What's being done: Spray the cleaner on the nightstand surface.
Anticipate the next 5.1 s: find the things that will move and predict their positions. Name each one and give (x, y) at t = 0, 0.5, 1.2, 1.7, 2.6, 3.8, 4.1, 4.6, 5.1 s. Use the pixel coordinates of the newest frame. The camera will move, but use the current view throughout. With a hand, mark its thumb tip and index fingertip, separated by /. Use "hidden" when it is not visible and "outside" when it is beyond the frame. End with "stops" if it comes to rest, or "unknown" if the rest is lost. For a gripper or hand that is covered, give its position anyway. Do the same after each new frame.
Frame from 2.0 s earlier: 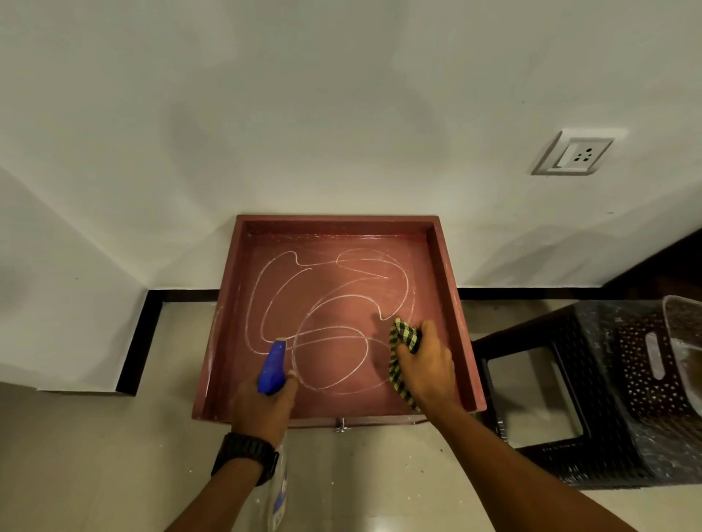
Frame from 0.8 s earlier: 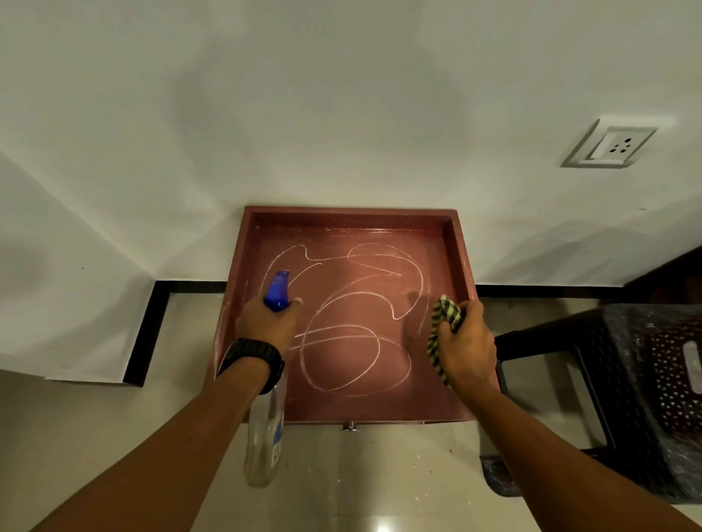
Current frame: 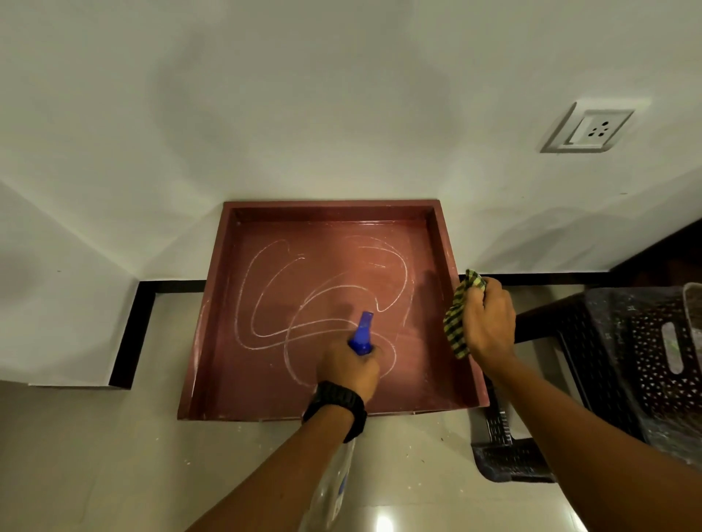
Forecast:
clear spray bottle with blue nozzle: (342, 439) (332, 461) (157, 494) (182, 347) (347, 330) (362, 471) (295, 471) (248, 457) (232, 399)
yellow-green and black checked rag: (460, 314) (468, 330) (399, 335) (418, 268) (483, 250) (488, 356) (463, 366) (405, 342) (271, 318)
left hand: (375, 347)/(370, 358) (349, 445)/(348, 448) (178, 385)/(175, 391) (197, 247)/(194, 254) (378, 242)/(380, 247) (383, 452)/(381, 451) (319, 432)/(311, 440) (270, 431)/(260, 419) (250, 363)/(244, 363)
right hand: (476, 286)/(470, 288) (484, 304)/(479, 304) (407, 307)/(409, 305) (429, 244)/(433, 239) (493, 231)/(500, 216) (492, 338)/(495, 317) (463, 365)/(470, 342) (391, 350)/(407, 333) (263, 341)/(267, 316)

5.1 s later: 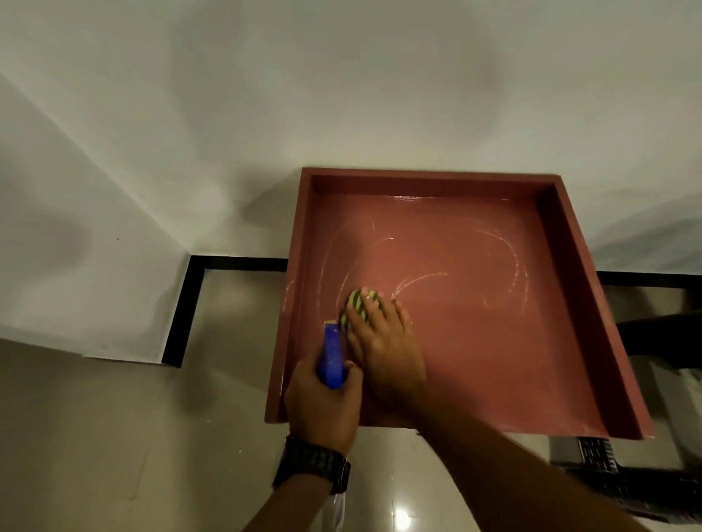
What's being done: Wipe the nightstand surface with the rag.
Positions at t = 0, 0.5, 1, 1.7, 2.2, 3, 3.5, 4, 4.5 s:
clear spray bottle with blue nozzle: (332, 406) (315, 402) (309, 367) (302, 344) (309, 346) (289, 420) (302, 460) (340, 452) (360, 405)
yellow-green and black checked rag: (360, 307) (381, 306) (342, 244) (367, 208) (515, 242) (329, 276) (427, 362) (548, 344) (612, 326)
left hand: (352, 363)/(344, 362) (336, 285)/(328, 288) (324, 257)/(320, 267) (326, 256)/(319, 264) (330, 245)/(324, 253) (314, 301)/(308, 305) (324, 340)/(319, 342) (362, 338)/(354, 342) (382, 300)/(375, 302)
right hand: (352, 334)/(353, 305) (379, 333)/(380, 310) (334, 265)/(333, 244) (360, 220)/(362, 207) (505, 258)/(515, 240) (314, 303)/(315, 275) (423, 394)/(423, 360) (535, 365)/(543, 335) (601, 360)/(619, 322)

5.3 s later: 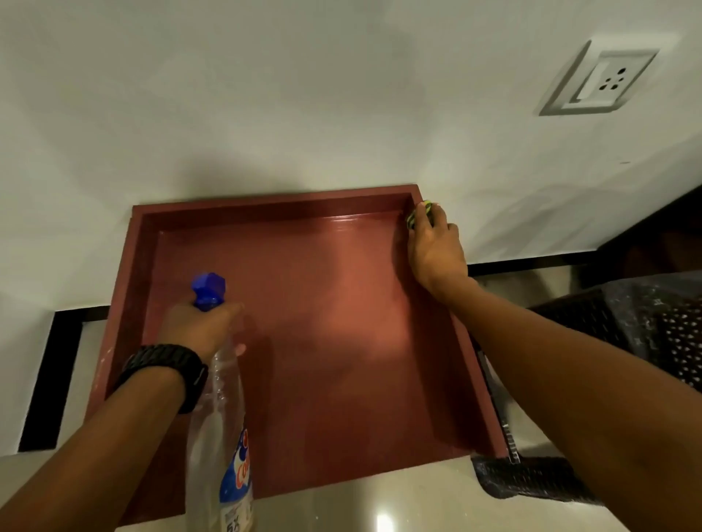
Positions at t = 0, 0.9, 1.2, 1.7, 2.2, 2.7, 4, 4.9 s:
clear spray bottle with blue nozzle: (219, 415) (134, 444) (101, 480) outside outside outside outside outside
yellow-green and black checked rag: (422, 214) (273, 200) (120, 222) (108, 295) (78, 406) (57, 527) (276, 436) (422, 391)
left hand: (242, 304)/(233, 314) (163, 314)/(154, 326) (133, 341)/(124, 349) (65, 416)/(55, 434) outside outside outside (179, 513)/(164, 524)
right hand: (419, 236)/(423, 211) (267, 213)/(268, 196) (119, 219)/(125, 214) (107, 309)/(103, 290) (78, 431)/(71, 398) outside (273, 481)/(276, 434) (413, 417)/(416, 377)

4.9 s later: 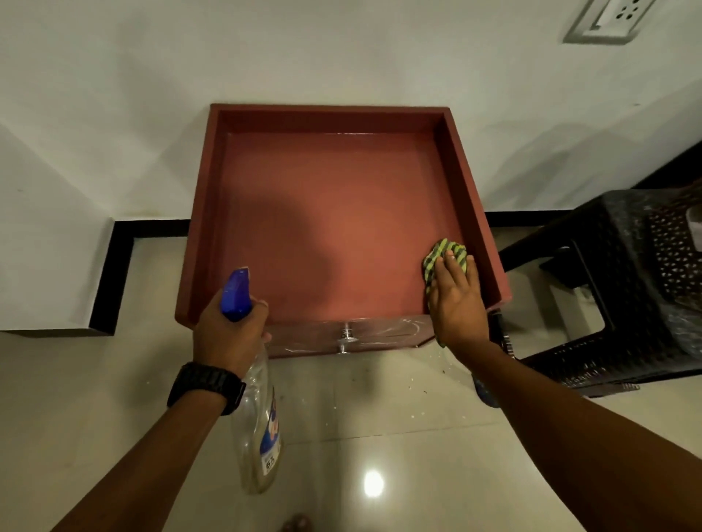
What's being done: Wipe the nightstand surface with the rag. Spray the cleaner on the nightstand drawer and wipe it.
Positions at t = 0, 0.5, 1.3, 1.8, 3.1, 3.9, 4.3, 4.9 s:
clear spray bottle with blue nozzle: (256, 393) (269, 444) (279, 446) (282, 445) (377, 476) (308, 456) (307, 458) (341, 467)
yellow-green and black checked rag: (443, 264) (447, 283) (411, 337) (414, 345) (460, 385) (392, 380) (407, 386) (410, 393)
left hand: (264, 302)/(256, 303) (277, 359)/(271, 355) (283, 383)/(279, 387) (285, 386)/(282, 394) (404, 436)/(399, 445) (320, 409)/(316, 413) (287, 410)/(287, 408) (318, 423)/(318, 427)
right hand: (435, 282)/(438, 257) (441, 302)/(446, 278) (406, 363)/(413, 335) (413, 370)/(419, 341) (452, 407)/(467, 381) (392, 395)/(397, 369) (405, 401)/(413, 372) (412, 402)/(423, 378)

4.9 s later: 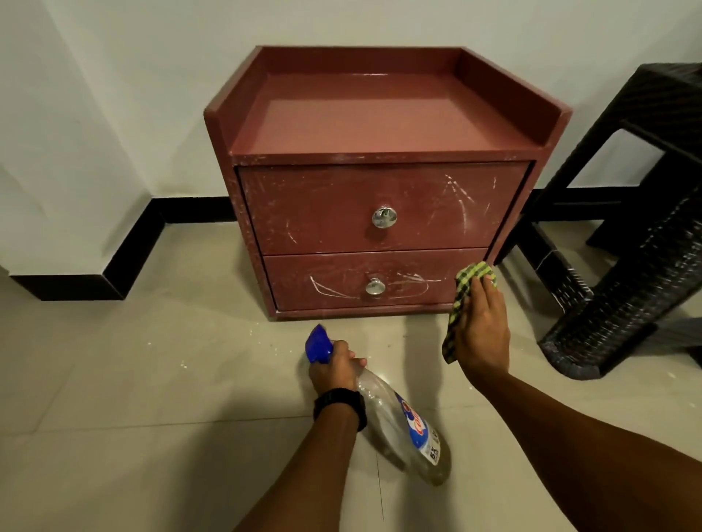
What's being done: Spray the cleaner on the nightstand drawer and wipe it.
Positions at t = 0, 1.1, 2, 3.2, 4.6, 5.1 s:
clear spray bottle with blue nozzle: (382, 408) (425, 405) (292, 332) (357, 393) (408, 418) (364, 329)
yellow-green and black checked rag: (465, 298) (478, 292) (421, 259) (481, 269) (492, 313) (479, 212)
left hand: (349, 348)/(349, 352) (401, 335)/(401, 340) (283, 262)/(281, 262) (354, 317)/(350, 318) (427, 337)/(424, 341) (374, 277)/(372, 275)
right hand: (469, 307)/(479, 277) (479, 298)/(487, 272) (423, 261)/(429, 236) (484, 274)/(493, 248) (497, 314)/(506, 291) (484, 212)/(510, 194)

